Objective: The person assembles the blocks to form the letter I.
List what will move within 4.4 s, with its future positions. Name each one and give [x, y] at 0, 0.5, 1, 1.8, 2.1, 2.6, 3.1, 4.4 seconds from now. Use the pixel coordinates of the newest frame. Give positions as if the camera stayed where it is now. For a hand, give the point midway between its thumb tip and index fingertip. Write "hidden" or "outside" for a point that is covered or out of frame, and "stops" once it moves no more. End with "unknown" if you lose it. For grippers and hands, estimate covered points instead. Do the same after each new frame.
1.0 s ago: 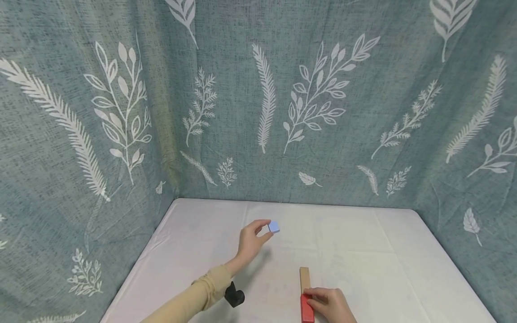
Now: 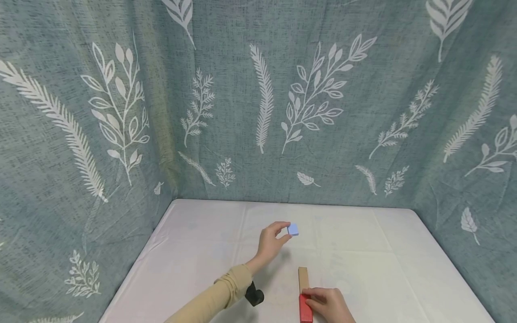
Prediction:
small blue cube: [293, 230] [295, 233] [298, 234] [300, 243] [302, 246] [302, 252] [301, 255] [303, 257]
left hand: [280, 227] [282, 229] [285, 231] [286, 239] [288, 242] [290, 248] [289, 251] [290, 253]

